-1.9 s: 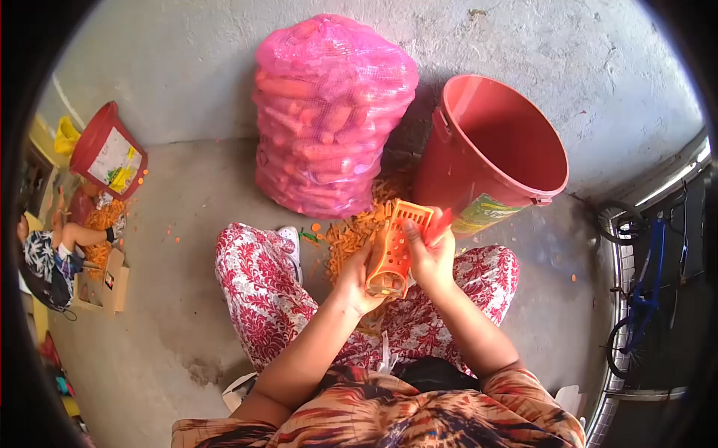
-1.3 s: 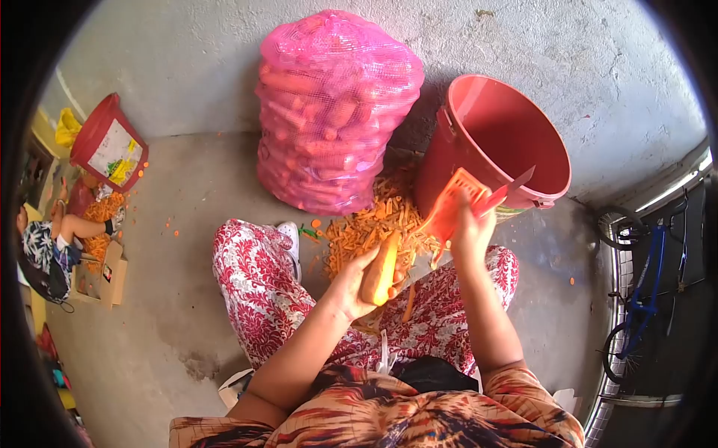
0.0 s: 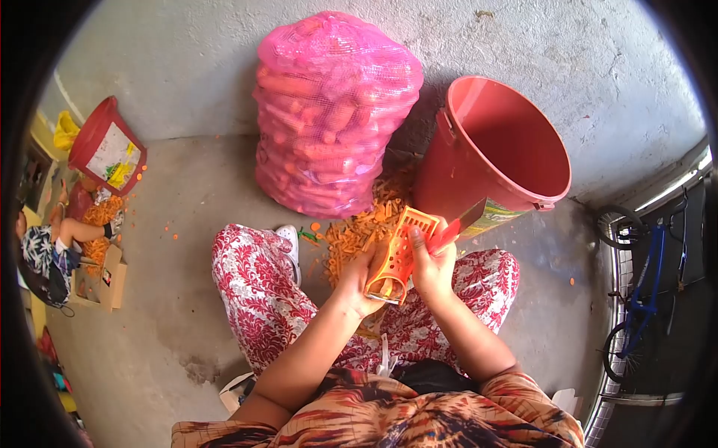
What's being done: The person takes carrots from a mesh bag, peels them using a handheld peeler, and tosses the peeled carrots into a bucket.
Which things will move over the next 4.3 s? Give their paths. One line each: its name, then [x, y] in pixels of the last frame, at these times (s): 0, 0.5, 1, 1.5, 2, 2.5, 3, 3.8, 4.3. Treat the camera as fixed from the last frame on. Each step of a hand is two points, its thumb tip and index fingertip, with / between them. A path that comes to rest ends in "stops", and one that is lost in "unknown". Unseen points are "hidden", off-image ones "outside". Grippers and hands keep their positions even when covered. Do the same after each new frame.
orange plastic peeler: [398, 253] [449, 202] [402, 254] [425, 227] [407, 254] [423, 231] [433, 224] [392, 291] [390, 293]
red-handled knife: [455, 227] [484, 190] [452, 224] [465, 203] [458, 224] [464, 212] [467, 204] [381, 261] [384, 260]
carrot: [380, 269] [385, 287] [379, 267] [388, 291] [379, 272] [390, 293] [367, 271] [345, 259] [325, 243]
left hand: [375, 242]/[396, 244] [376, 258]/[400, 270] [371, 243]/[396, 244] [386, 262]/[406, 271] [371, 246]/[393, 245] [381, 259]/[404, 266] [382, 269]/[382, 261] [352, 262]/[343, 255] [324, 226]/[328, 229]
right hand: [414, 227]/[413, 223] [463, 188]/[466, 194] [413, 228]/[414, 225] [436, 206]/[435, 208] [415, 229]/[417, 225] [430, 215]/[431, 211] [440, 207]/[440, 204] [384, 276]/[390, 268] [381, 279]/[384, 278]

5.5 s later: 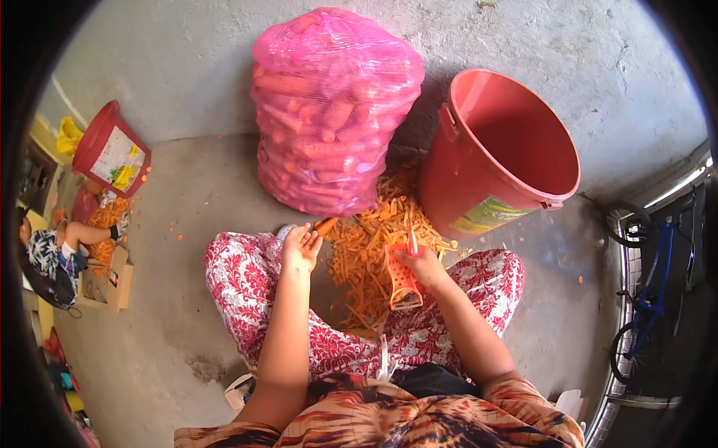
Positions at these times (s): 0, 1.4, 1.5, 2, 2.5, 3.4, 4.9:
orange plastic peeler: [402, 274] [367, 271] [375, 268] [390, 274] [380, 291] [381, 290] [377, 300]
red-handled knife: [412, 236] [374, 246] [382, 240] [389, 245] [374, 260] [375, 260] [356, 274]
carrot: [324, 227] [318, 239] [322, 235] [349, 217] [344, 239] [352, 249] hidden
left hand: [304, 225]/[305, 227] [323, 230]/[316, 238] [330, 231]/[319, 235] [359, 226]/[354, 209] [352, 254]/[344, 237] [355, 261]/[352, 243] [303, 22]/[302, 29]
right hand: [396, 254]/[391, 252] [363, 258]/[365, 264] [371, 254]/[373, 258] [385, 259]/[386, 258] [378, 279]/[377, 271] [378, 277]/[380, 274] [369, 286]/[371, 282]

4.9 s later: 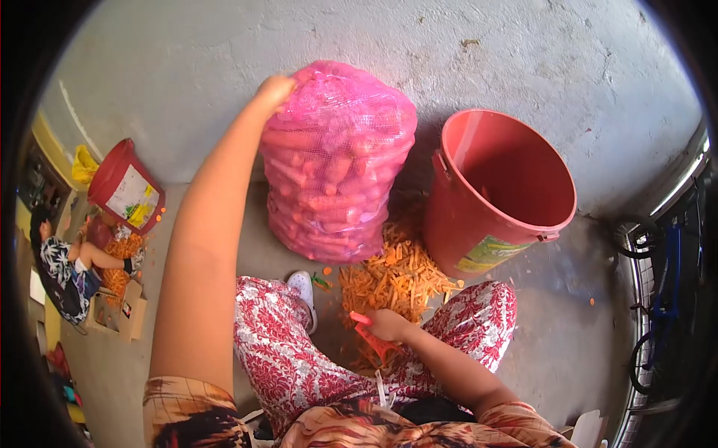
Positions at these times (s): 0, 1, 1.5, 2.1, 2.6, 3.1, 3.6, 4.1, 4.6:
orange plastic peeler: [376, 340] [362, 328] [361, 323] [359, 322] [367, 330] [368, 332] stops
red-handled knife: [356, 317] [331, 310] [334, 306] [333, 307] [334, 312] [336, 315] stops
carrot: hidden [318, 87] [318, 87] [318, 87] [318, 87] [318, 87] [318, 87] [318, 87] [300, 72]
left hand: [295, 85]/[296, 91] [300, 92]/[297, 81] [288, 93]/[292, 80] [274, 110]/[273, 98] [283, 107]/[277, 101] [289, 115]/[279, 109] [289, 118]/[283, 110] [282, 114]/[282, 109] [293, 73]/[288, 60]
right hand: [367, 328]/[370, 324] [347, 313]/[351, 312] [349, 309]/[355, 308] [347, 309]/[353, 308] [351, 314]/[355, 311] [351, 318]/[356, 314] [351, 319]/[357, 316] [355, 319]/[358, 316] [359, 319]/[361, 315]

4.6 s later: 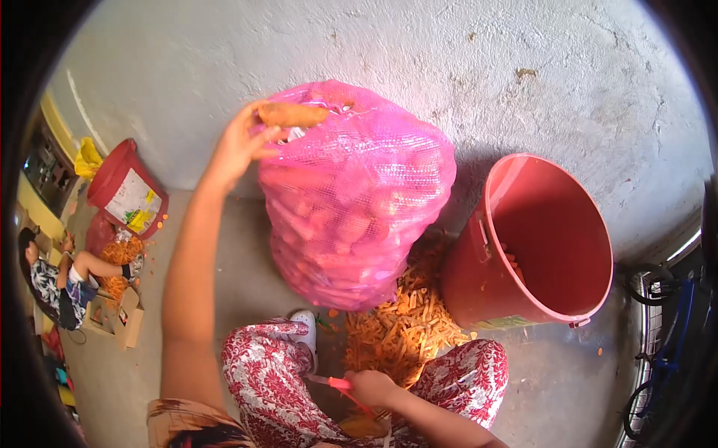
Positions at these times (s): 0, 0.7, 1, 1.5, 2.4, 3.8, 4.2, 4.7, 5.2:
orange plastic peeler: [359, 403] [400, 385] [429, 396] [404, 403] [432, 361] [394, 399] [383, 416] [435, 371] [381, 416]
red-handled knife: [332, 382] [422, 358] [468, 372] [450, 380] [462, 347] [431, 387] [426, 400] [474, 362] [421, 398]
carrot: [292, 114] [354, 369] [372, 397] [368, 395] [375, 413] [374, 420] [371, 406] [368, 408] [373, 412]
left hand: [276, 127]/[272, 103] [328, 356]/[340, 361] [361, 403]/[376, 392] [354, 391]/[371, 392] [367, 407]/[384, 413] [373, 409]/[386, 418] [369, 399]/[386, 404] [361, 399]/[382, 403] [369, 402]/[386, 402]
right hand: [350, 388]/[352, 382] [405, 366]/[403, 366] [444, 377]/[439, 373] [419, 384]/[414, 384] [449, 353]/[450, 355] [412, 388]/[414, 387] [396, 399]/[399, 403] [451, 359]/[448, 363] [397, 397]/[398, 401]

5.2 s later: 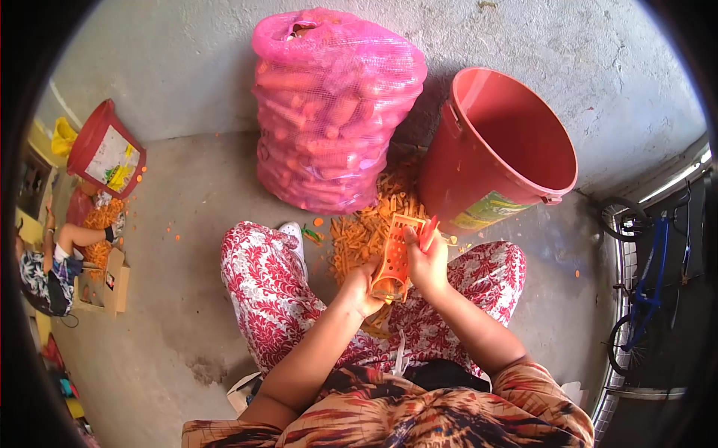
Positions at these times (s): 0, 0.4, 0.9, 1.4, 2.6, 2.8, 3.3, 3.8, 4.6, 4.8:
orange plastic peeler: [396, 256] [405, 249] [410, 243] [402, 243] [403, 244] [390, 245] [381, 248] [425, 209] [385, 240] [379, 245]
red-handled knife: [432, 226] [438, 226] [449, 218] [433, 224] [429, 219] [425, 220] [409, 226] [451, 194] [420, 217] [410, 220]
carrot: [381, 280] [385, 286] [379, 275] [383, 287] [364, 263] [365, 264] [370, 273] [373, 273] [365, 269] [366, 275]
left hand: [378, 257]/[396, 254] [384, 258]/[400, 260] [370, 251]/[390, 253] [381, 262]/[396, 268] [353, 244]/[371, 248] [356, 248]/[371, 245] [364, 251]/[379, 247] [367, 256]/[381, 259] [358, 248]/[374, 250] [362, 248]/[377, 248]
right hand: [408, 228]/[410, 235] [418, 227]/[421, 231] [424, 218]/[422, 223] [416, 223]/[420, 227] [411, 225]/[415, 227] [403, 225]/[406, 233] [394, 225]/[398, 230] [435, 197]/[436, 203] [398, 217]/[398, 218] [391, 222]/[393, 225]

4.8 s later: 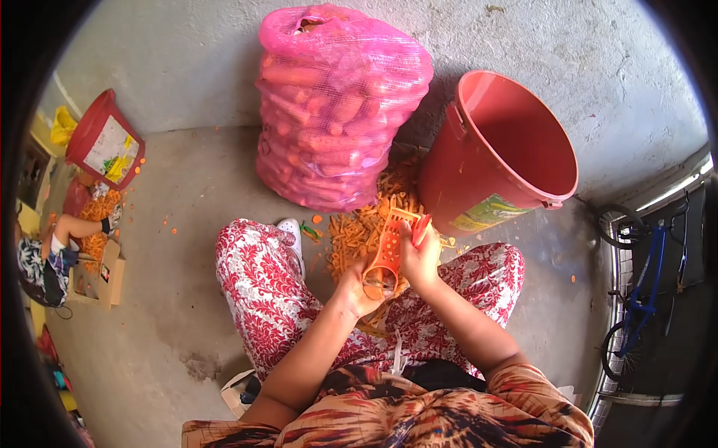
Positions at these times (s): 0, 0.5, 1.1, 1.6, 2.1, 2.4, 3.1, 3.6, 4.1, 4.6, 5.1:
orange plastic peeler: [389, 249] [430, 203] [419, 216] [389, 247] [434, 204] [394, 236] [403, 226] [400, 227] [388, 239] [427, 199] [402, 249]
red-handled knife: [424, 223] [458, 187] [453, 198] [418, 222] [463, 187] [433, 206] [441, 193] [432, 206] [423, 214] [456, 184] [409, 225]
carrot: [374, 280] [389, 283] [373, 271] [375, 276] [371, 266] [371, 272] [375, 267] [379, 273] [371, 266] [381, 266] [360, 250]
left hand: [370, 251]/[386, 251] [384, 261]/[399, 275] [367, 253]/[384, 258] [368, 250]/[389, 254] [362, 250]/[381, 253] [368, 249]/[383, 258] [369, 245]/[388, 261] [374, 254]/[391, 270] [363, 238]/[383, 241] [372, 251]/[390, 268] [375, 258]/[361, 249]
right hand: [403, 224]/[405, 228] [443, 188]/[445, 192] [434, 198]/[433, 203] [401, 222]/[408, 229] [446, 186]/[444, 193] [405, 212]/[405, 214] [411, 203]/[413, 204] [406, 215]/[414, 210] [394, 220]/[399, 213] [436, 186]/[443, 188] [400, 238]/[400, 230]

